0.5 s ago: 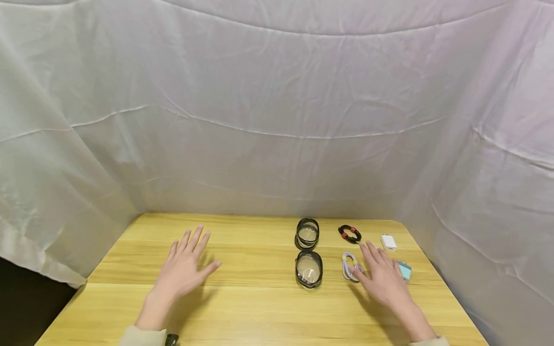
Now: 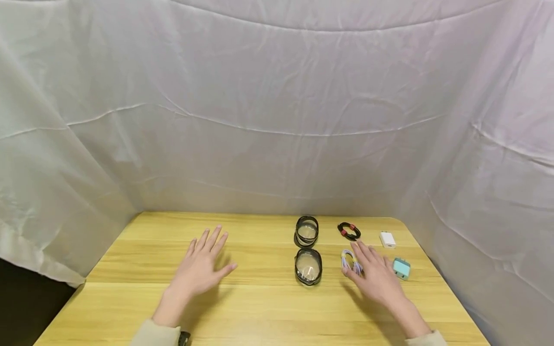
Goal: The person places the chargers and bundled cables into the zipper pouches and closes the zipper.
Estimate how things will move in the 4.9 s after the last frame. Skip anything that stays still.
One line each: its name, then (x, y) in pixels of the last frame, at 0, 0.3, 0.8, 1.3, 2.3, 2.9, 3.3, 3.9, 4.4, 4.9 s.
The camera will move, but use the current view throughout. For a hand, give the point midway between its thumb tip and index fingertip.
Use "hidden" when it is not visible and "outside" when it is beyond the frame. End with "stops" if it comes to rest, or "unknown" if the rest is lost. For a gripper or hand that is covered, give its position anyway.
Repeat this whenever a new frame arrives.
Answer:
clear zipper pouch with black trim: (308, 266) (308, 266) (308, 266) (308, 266) (301, 269) (275, 281) (261, 288) stops
left hand: (233, 248) (246, 251) (272, 254) unknown
right hand: (350, 254) (348, 258) (343, 263) (330, 263) (312, 267) (288, 278) (276, 286) (286, 281) (320, 259) (343, 255)

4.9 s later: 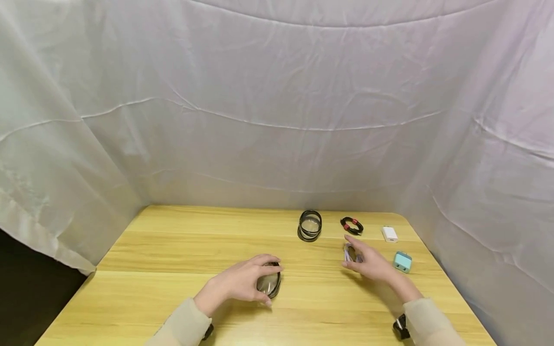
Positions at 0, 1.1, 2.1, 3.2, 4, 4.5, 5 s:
coiled white cable: (351, 255) (349, 260) (326, 265) (287, 268) (280, 272) (275, 271) (273, 272)
left hand: (279, 285) (278, 283) (278, 269) (276, 267) stops
right hand: (345, 248) (345, 259) (324, 262) (286, 266) (277, 270) (274, 270) (273, 272)

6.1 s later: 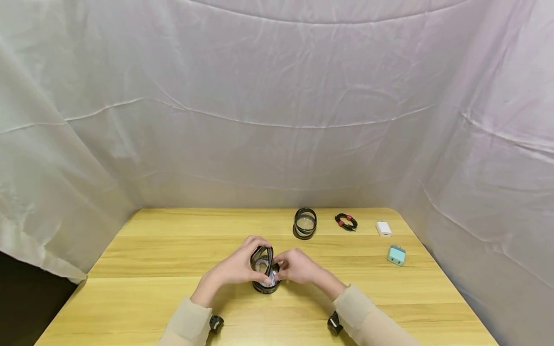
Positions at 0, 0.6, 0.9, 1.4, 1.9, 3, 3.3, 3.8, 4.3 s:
right hand: (274, 273) (276, 270) (285, 263) (312, 253) (344, 247) (389, 247) (392, 250) (393, 254) (387, 253)

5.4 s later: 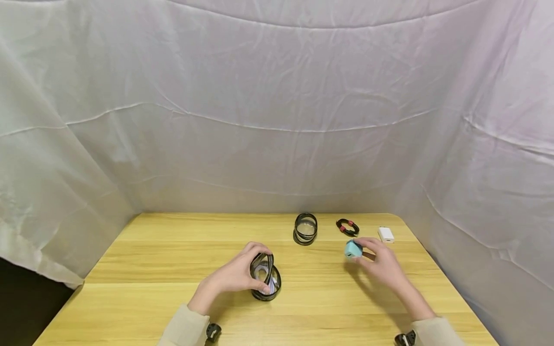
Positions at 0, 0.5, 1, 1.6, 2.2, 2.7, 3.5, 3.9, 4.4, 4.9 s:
teal charger: (353, 250) (333, 251) (314, 256) (296, 268) (281, 271) (275, 273) (264, 274) (266, 275) stops
right hand: (355, 249) (335, 251) (316, 257) (297, 267) (283, 271) (275, 271) (271, 274) (278, 268) (280, 261) (278, 271)

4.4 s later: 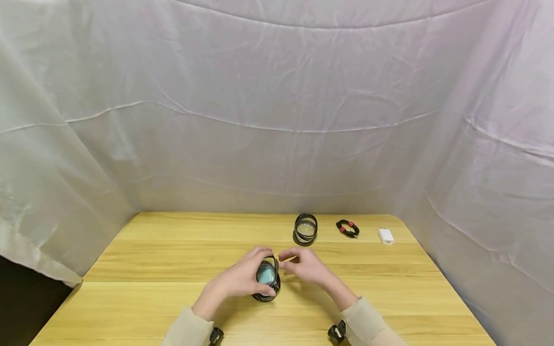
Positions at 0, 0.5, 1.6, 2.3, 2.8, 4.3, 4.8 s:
left hand: (276, 271) (278, 278) (278, 277) (280, 281) (279, 284) (273, 282) (273, 283)

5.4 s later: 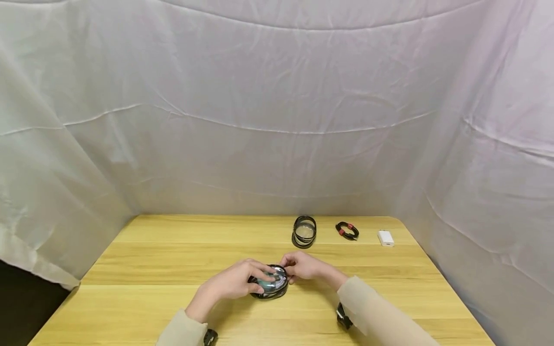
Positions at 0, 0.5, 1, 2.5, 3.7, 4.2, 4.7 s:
right hand: (284, 271) (285, 272) (286, 272) (288, 275) (293, 280) stops

